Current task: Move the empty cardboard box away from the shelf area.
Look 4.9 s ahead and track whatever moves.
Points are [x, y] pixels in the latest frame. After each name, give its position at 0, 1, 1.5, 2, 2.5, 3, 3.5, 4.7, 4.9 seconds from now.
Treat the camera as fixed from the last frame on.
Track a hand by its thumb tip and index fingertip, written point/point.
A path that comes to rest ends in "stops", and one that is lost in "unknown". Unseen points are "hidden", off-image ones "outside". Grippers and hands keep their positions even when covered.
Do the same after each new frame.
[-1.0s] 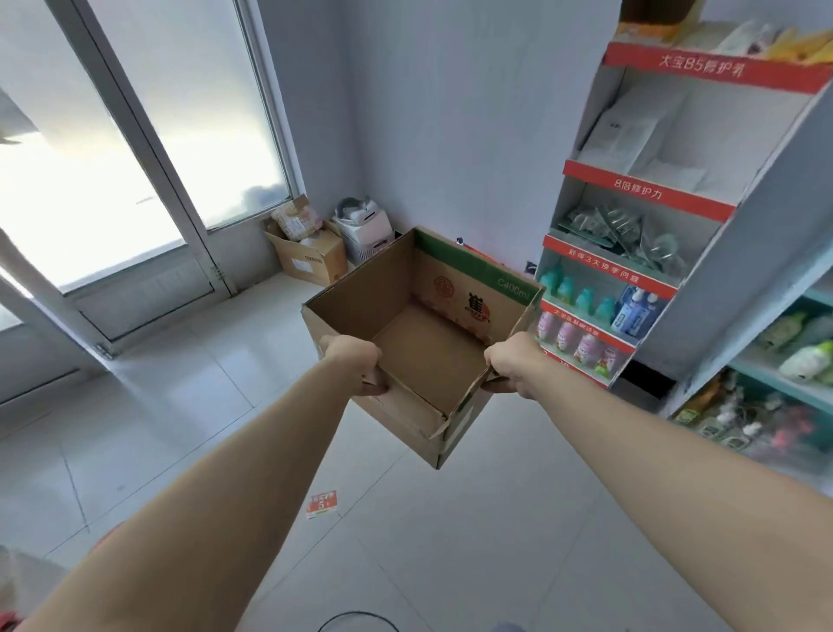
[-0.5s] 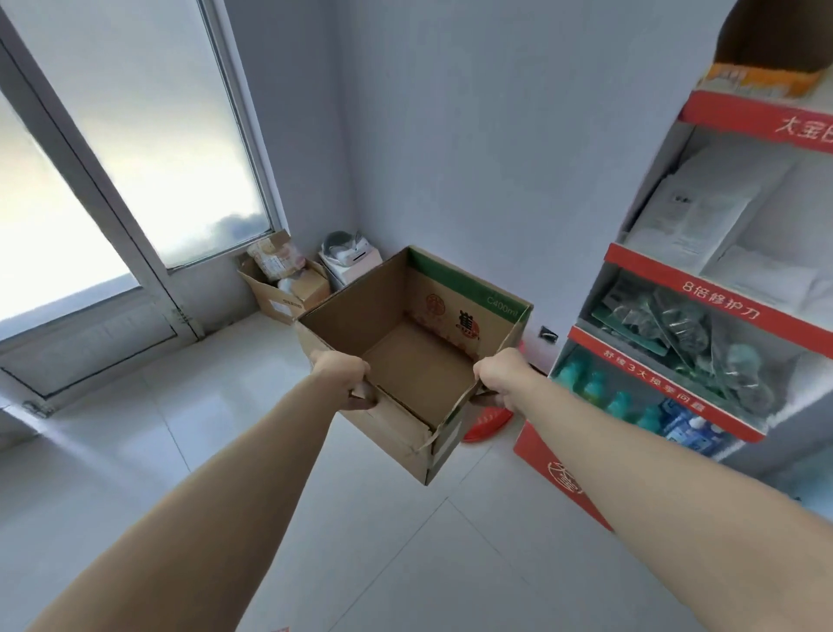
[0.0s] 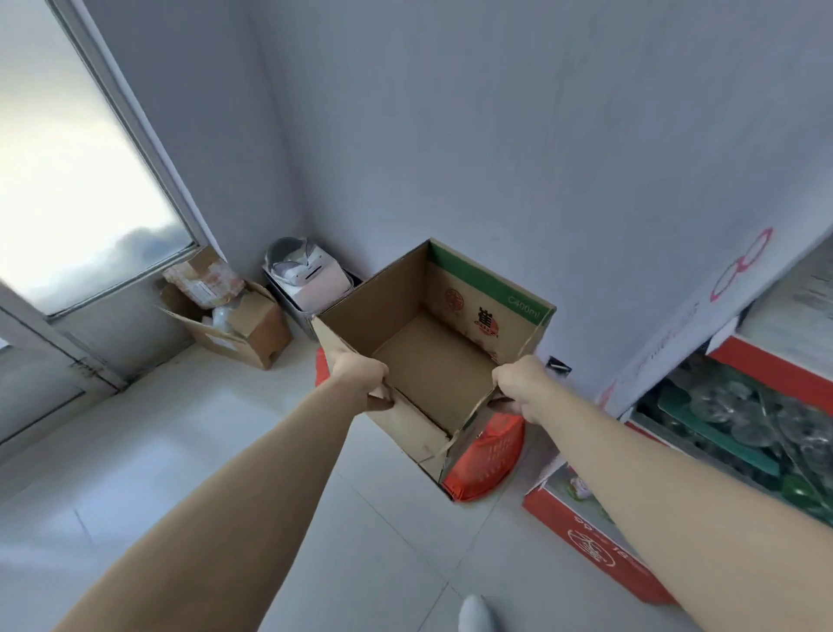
cardboard box with green stripe: [433, 358] [466, 353] [473, 340] stops
left hand: [380, 377]/[378, 371] [438, 337]/[413, 338] [354, 293]/[351, 286] outside unknown
right hand: [494, 383]/[496, 377] [505, 345]/[515, 344] [390, 290]/[390, 276] outside unknown

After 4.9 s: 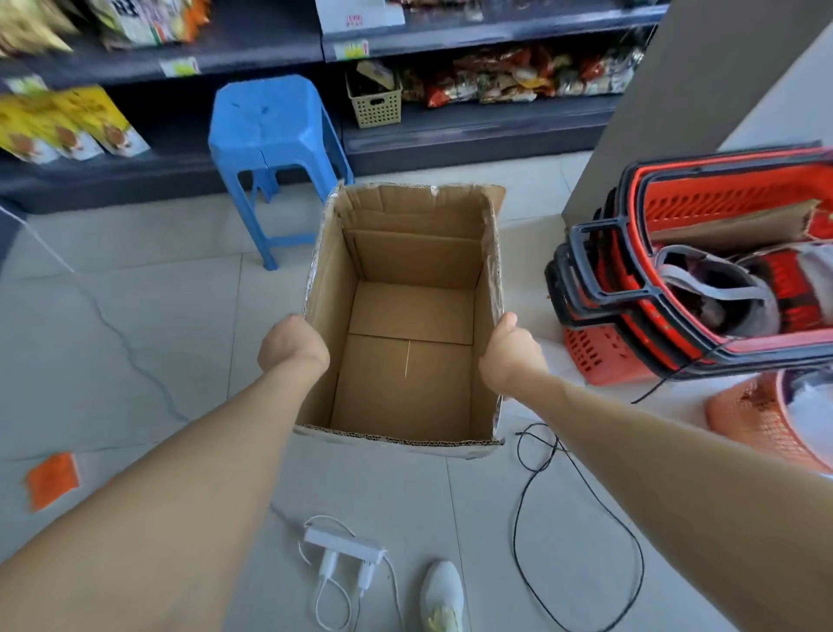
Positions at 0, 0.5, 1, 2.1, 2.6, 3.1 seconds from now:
plain brown cardboard box with taped edges: [406, 319] hidden hidden hidden outside outside

